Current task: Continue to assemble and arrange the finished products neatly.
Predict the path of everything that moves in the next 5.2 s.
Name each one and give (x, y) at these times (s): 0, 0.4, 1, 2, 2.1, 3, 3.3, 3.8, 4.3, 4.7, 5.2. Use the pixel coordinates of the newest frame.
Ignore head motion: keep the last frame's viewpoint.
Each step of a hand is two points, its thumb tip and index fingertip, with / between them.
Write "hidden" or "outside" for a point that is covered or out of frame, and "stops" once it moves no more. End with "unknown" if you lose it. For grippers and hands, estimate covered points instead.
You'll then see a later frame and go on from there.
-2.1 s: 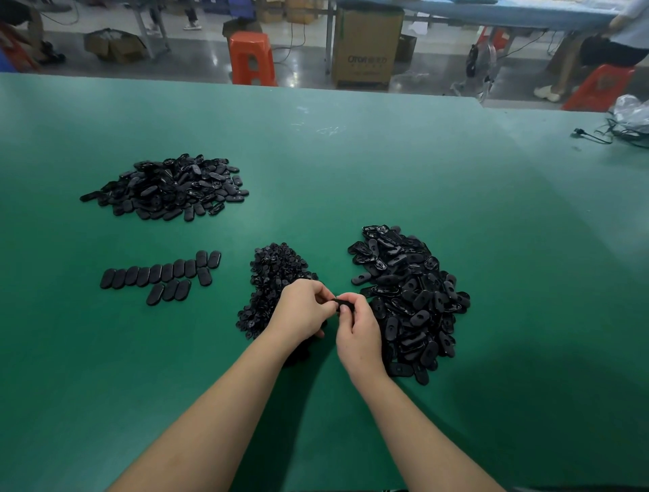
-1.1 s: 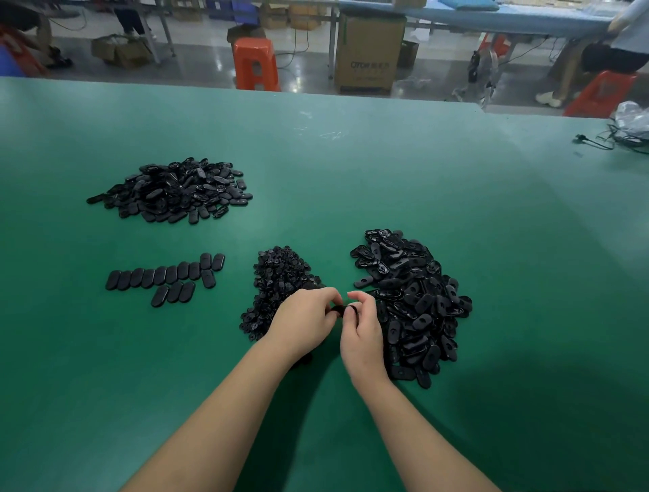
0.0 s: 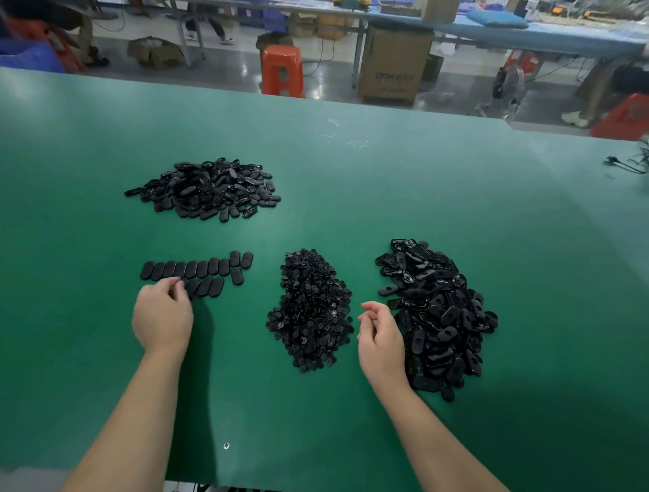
black oval plastic shell: (388, 290) (388, 290) (387, 290) (365, 302) stops
small black plastic button: hidden hidden hidden hidden hidden (283, 305) (283, 298) (289, 290) (328, 290) (350, 301) (361, 304)
left hand: (176, 284)/(178, 283) (263, 293)/(268, 296) (254, 306)/(271, 299) (272, 302)/(278, 303) (274, 304)/(278, 305) (283, 304)/(280, 309) (280, 297)/(281, 305) (284, 286)/(286, 295) (321, 294)/(331, 287) (346, 305)/(346, 302) (354, 305)/(357, 304)
right hand: (366, 316)/(360, 309) (364, 318)/(356, 315) (392, 287)/(389, 279) (373, 305)/(372, 292) (372, 309)/(371, 293) (364, 312)/(366, 298) (366, 310)/(366, 299) (367, 311)/(367, 300) (370, 306)/(367, 304) stops

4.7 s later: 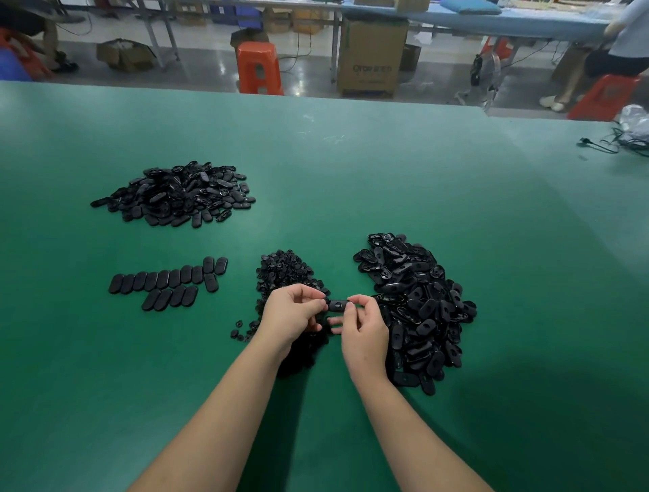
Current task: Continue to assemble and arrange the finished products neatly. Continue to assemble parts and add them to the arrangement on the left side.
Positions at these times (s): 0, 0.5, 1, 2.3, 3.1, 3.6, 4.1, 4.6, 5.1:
black oval plastic shell: (338, 305) (342, 304) (342, 302) (346, 304) (349, 304) (347, 303) (220, 283) (199, 294) (198, 294)
small black plastic button: (327, 300) (338, 303) (341, 302) (345, 304) (348, 304) (346, 303) hidden hidden hidden
left hand: (323, 305)/(323, 302) (331, 304)/(334, 303) (336, 299)/(336, 303) (339, 305)/(338, 305) (337, 303)/(342, 305) (336, 306)/(340, 304) (217, 287)/(215, 285) (193, 295)/(189, 294) (197, 299)/(197, 293)

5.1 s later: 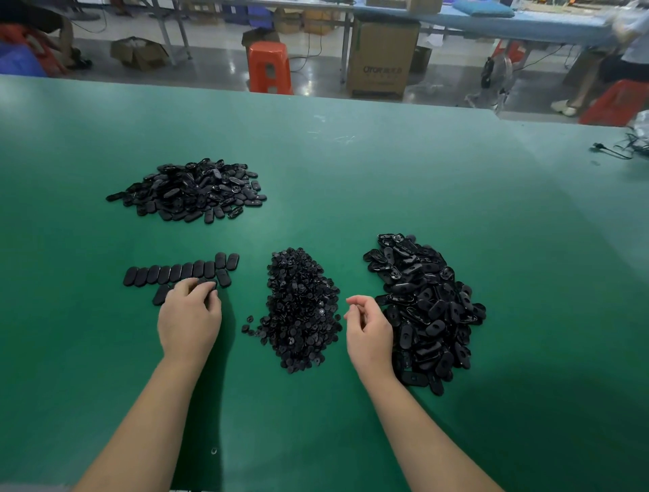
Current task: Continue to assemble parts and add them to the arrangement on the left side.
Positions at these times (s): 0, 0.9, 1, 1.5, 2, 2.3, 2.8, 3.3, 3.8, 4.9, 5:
black oval plastic shell: (383, 300) (383, 300) (383, 300) (383, 300) (379, 300) (372, 301) (370, 303) (373, 282) (365, 304) (376, 305) (376, 305)
left hand: (209, 294)/(209, 288) (256, 310)/(253, 299) (253, 307)/(254, 300) (248, 307)/(256, 302) (247, 307)/(257, 304) (247, 307)/(257, 303) (244, 310)/(257, 304) (244, 309)/(257, 304) (249, 305)/(256, 294) (358, 295)/(360, 292) (359, 296)/(359, 295)
right hand: (354, 309)/(345, 306) (353, 311)/(343, 307) (351, 311)/(342, 306) (388, 292)/(380, 281) (380, 294)/(380, 289) (365, 293)/(368, 290) (364, 299)/(365, 291) (367, 283)/(362, 280) (362, 306)/(360, 294) (375, 315)/(377, 296) (374, 313)/(375, 298)

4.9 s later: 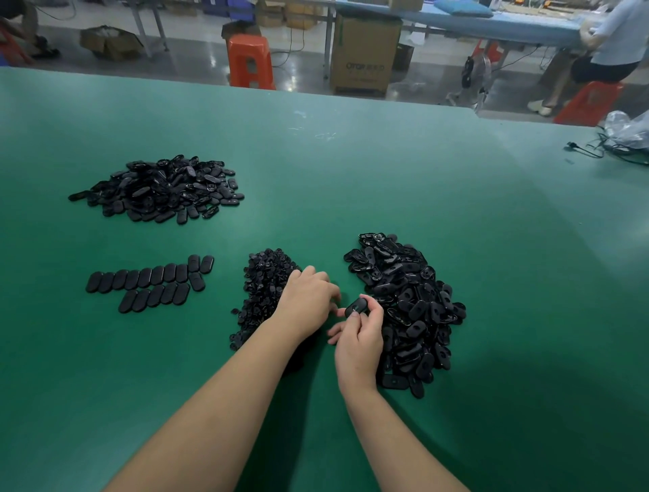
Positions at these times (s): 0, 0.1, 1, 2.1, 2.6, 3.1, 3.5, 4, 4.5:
black oval plastic shell: (356, 307) (355, 307) (337, 313) (340, 308) (340, 308) (339, 308) (340, 310) (337, 312) (336, 314)
small black plastic button: (336, 307) (335, 307) (324, 290) (332, 305) (338, 308) (337, 308) (338, 309) stops
left hand: (338, 297)/(341, 294) (339, 298)/(340, 296) (322, 295)/(325, 291) (327, 311)/(332, 306) (331, 309)/(333, 310) (332, 310)/(331, 309) (330, 310)/(333, 311) (333, 311)/(333, 308) (331, 316)/(328, 312)
right hand: (356, 317)/(357, 297) (354, 315)/(355, 300) (335, 310)/(334, 309) (348, 313)/(343, 301) (347, 312)/(339, 302) (347, 312)/(338, 304) (348, 313)/(337, 304) (348, 313)/(337, 309) (343, 313)/(329, 307)

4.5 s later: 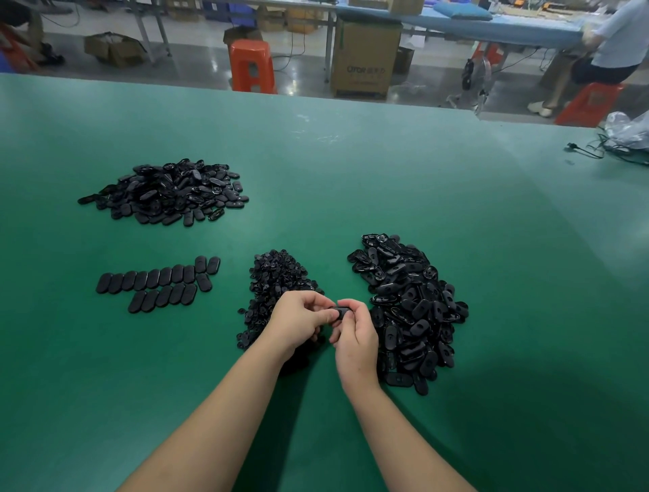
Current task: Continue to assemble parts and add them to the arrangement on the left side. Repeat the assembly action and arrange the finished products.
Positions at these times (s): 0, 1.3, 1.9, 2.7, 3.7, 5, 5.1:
black oval plastic shell: (341, 312) (335, 313) (338, 313) (344, 311) (202, 301) stops
left hand: (336, 315)/(333, 311) (334, 316)/(326, 315) (329, 317)/(331, 315) (335, 312)/(336, 314) (198, 304)/(193, 302) (240, 308)/(245, 306) (240, 308)/(245, 306)
right hand: (347, 312)/(334, 307) (339, 313)/(329, 310) (342, 312)/(334, 309) (342, 311)/(339, 309) (339, 311)/(331, 310) (358, 270)/(367, 261) (360, 268)/(364, 263)

